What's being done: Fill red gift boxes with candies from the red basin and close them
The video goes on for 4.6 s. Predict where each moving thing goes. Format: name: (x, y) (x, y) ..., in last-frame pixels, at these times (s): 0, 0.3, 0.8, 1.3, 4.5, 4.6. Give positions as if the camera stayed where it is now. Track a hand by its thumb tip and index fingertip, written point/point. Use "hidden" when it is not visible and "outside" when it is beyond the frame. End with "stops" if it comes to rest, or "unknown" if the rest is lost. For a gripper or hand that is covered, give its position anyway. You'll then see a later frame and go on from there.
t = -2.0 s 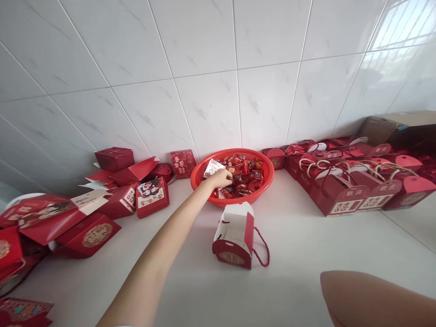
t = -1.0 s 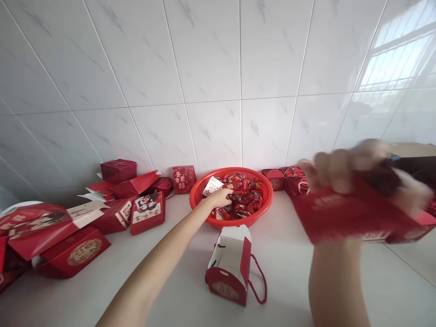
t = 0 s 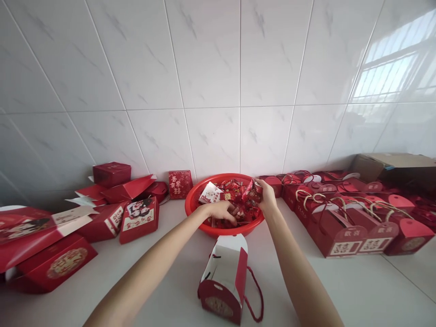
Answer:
handful of red wrapped candies: (253, 195) (254, 195) (253, 194) (247, 195) (216, 270) (216, 270)
small red wrapped candy: hidden hidden (231, 203) (211, 218) hidden hidden
left hand: (234, 225)/(231, 220) (227, 197)/(223, 187) (236, 213)/(229, 214) (223, 230)/(207, 229) (201, 307)/(223, 252) (201, 307)/(223, 251)
right hand: (254, 180)/(255, 181) (254, 180)/(256, 181) (254, 180)/(255, 182) (243, 180)/(244, 181) (219, 250)/(210, 253) (218, 249)/(208, 252)

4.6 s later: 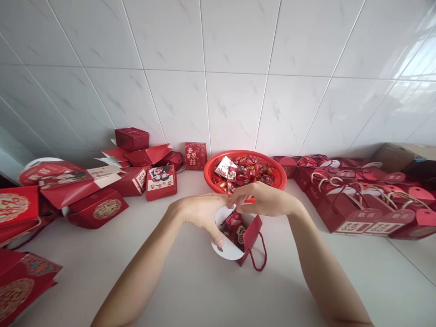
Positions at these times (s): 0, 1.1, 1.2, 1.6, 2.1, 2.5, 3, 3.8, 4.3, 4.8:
red gift box with rope handles: (238, 235) (240, 240) (240, 244) (235, 250) (233, 250) (239, 247) (242, 244) (278, 249) (378, 246) outside
right hand: (240, 210)/(231, 212) (254, 228)/(259, 212) (255, 226)/(257, 213) (251, 227)/(248, 225) (247, 249)/(250, 243) (260, 234)/(264, 230) (276, 221)/(278, 223) (281, 212)/(298, 221) unknown

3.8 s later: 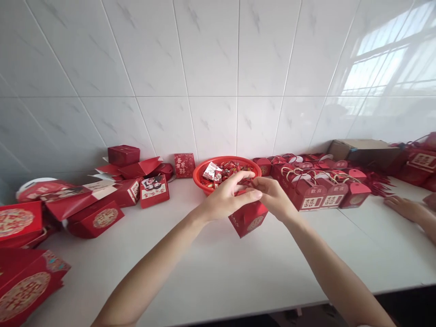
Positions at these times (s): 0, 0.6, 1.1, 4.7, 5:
red gift box with rope handles: (248, 215) (321, 209) (364, 205) hidden hidden
red gift box with rope handles and gold emblem: (95, 219) (95, 219) (95, 219) (176, 235) (200, 217)
large red box with couple picture and cream label: (75, 198) (75, 198) (75, 198) hidden (112, 185)
left hand: (260, 192)/(256, 174) (245, 221)/(239, 226) (244, 221)/(239, 225) unknown

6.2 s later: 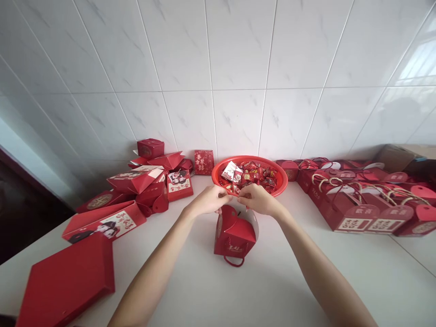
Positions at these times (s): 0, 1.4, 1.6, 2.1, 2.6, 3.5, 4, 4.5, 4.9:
red gift box with rope handles and gold emblem: (235, 232) (239, 246) (242, 246) (245, 247) (253, 231) stops
right hand: (238, 199)/(245, 205) (247, 222)/(244, 220) (241, 229)/(246, 223) (267, 261)/(247, 218) (268, 244)/(264, 219) (261, 173)/(259, 175) (260, 169)/(259, 170) (257, 168)/(258, 169) (261, 165)/(265, 169)

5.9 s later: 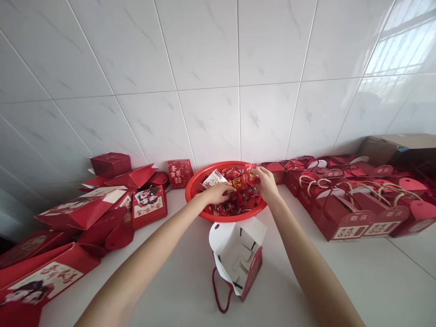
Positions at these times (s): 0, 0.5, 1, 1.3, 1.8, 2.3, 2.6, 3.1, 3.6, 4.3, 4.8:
bunch of red and gold candy packets: (246, 179) (244, 180) (242, 180) (241, 180) (243, 179) (244, 177) (241, 181) (244, 178) (240, 179) (252, 174) (254, 172)
left hand: (228, 197)/(236, 196) (234, 195)/(229, 201) (234, 202)/(228, 203) (233, 203)/(228, 204) (229, 188)/(231, 186) (228, 183)/(231, 179) (227, 184)/(230, 184) (236, 203)/(238, 199) (236, 171)/(233, 177) (239, 187)/(238, 178) (240, 198)/(239, 197)

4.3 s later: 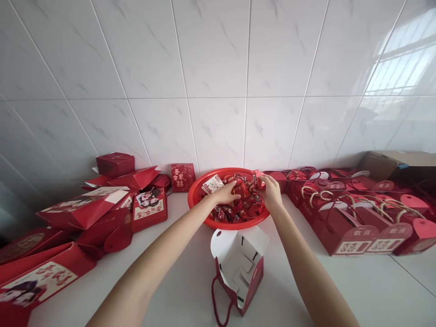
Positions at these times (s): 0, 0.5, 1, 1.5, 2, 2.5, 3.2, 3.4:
left hand: (242, 195)/(241, 185) (242, 205)/(241, 204) (242, 209)/(247, 202) (251, 209)/(257, 203) (247, 209)/(249, 208) (246, 213)/(258, 211) (246, 206)/(255, 198) (247, 194)/(249, 185)

